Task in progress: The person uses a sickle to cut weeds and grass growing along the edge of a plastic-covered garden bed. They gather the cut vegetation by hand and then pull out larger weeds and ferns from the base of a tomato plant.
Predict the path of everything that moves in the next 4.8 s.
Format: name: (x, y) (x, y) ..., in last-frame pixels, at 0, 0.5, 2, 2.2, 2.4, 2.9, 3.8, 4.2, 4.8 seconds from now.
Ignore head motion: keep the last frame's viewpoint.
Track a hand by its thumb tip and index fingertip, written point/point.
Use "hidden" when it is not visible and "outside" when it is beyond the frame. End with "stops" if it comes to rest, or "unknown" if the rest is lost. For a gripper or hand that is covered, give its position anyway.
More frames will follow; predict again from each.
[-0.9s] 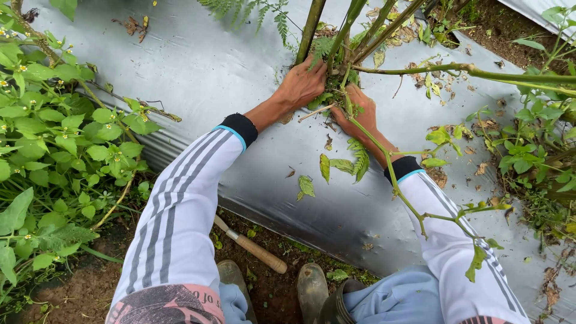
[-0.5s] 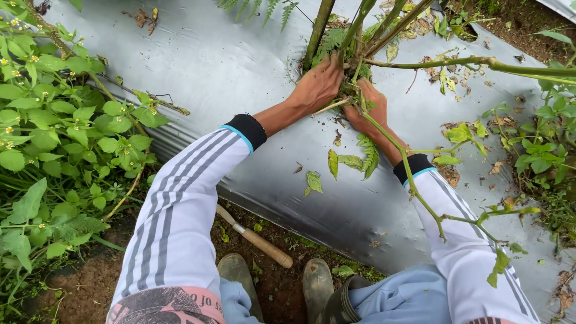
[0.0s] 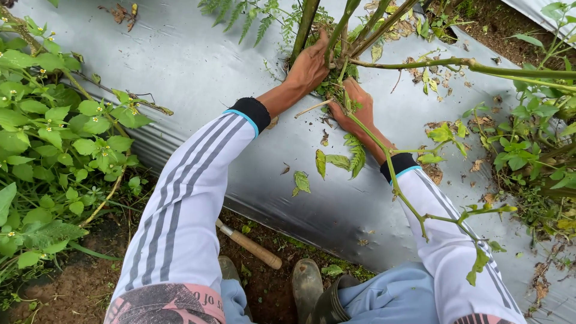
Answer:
clump of leafy weeds and ferns with soil-covered roots: (315, 72) (314, 77) (300, 101) (285, 115) (281, 126) (271, 130) (290, 118) (285, 115) (284, 116)
handful of light green fern fronds: (355, 148) (355, 148) (355, 148) (355, 148) (355, 148) (338, 141) (356, 109) (357, 99) (358, 105)
left hand: (303, 61)/(311, 58) (322, 71)/(312, 74) (307, 96)/(299, 97) (291, 110)/(283, 110) (286, 122)/(278, 122) (276, 129)/(270, 108) (282, 94)/(296, 87) (282, 105)/(299, 85) (295, 97)/(280, 102)
right hand: (327, 96)/(340, 94) (344, 73)/(356, 71) (335, 96)/(340, 100) (334, 101)/(346, 103) (325, 106)/(345, 87) (326, 114)/(325, 109) (348, 78)/(355, 65) (340, 74)/(340, 67) (348, 80)/(349, 83)

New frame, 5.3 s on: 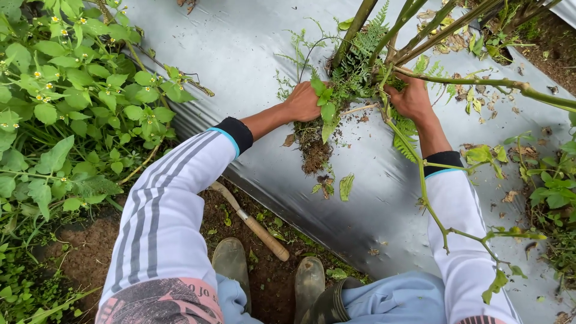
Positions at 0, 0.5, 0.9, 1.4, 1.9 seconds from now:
clump of leafy weeds and ferns with soil-covered roots: (320, 117) (322, 117) (312, 135) (288, 149) (200, 222)
handful of light green fern fronds: (403, 121) (391, 137) (405, 128) (323, 168) (223, 249)
left hand: (336, 99)/(322, 103) (338, 100)/(323, 103) (321, 130)/(310, 127) (288, 155)/(285, 152) (190, 240)/(192, 238)
right hand: (383, 88)/(391, 78) (388, 96)/(390, 90) (401, 94)/(399, 94) (308, 131)/(307, 121) (201, 209)/(202, 200)

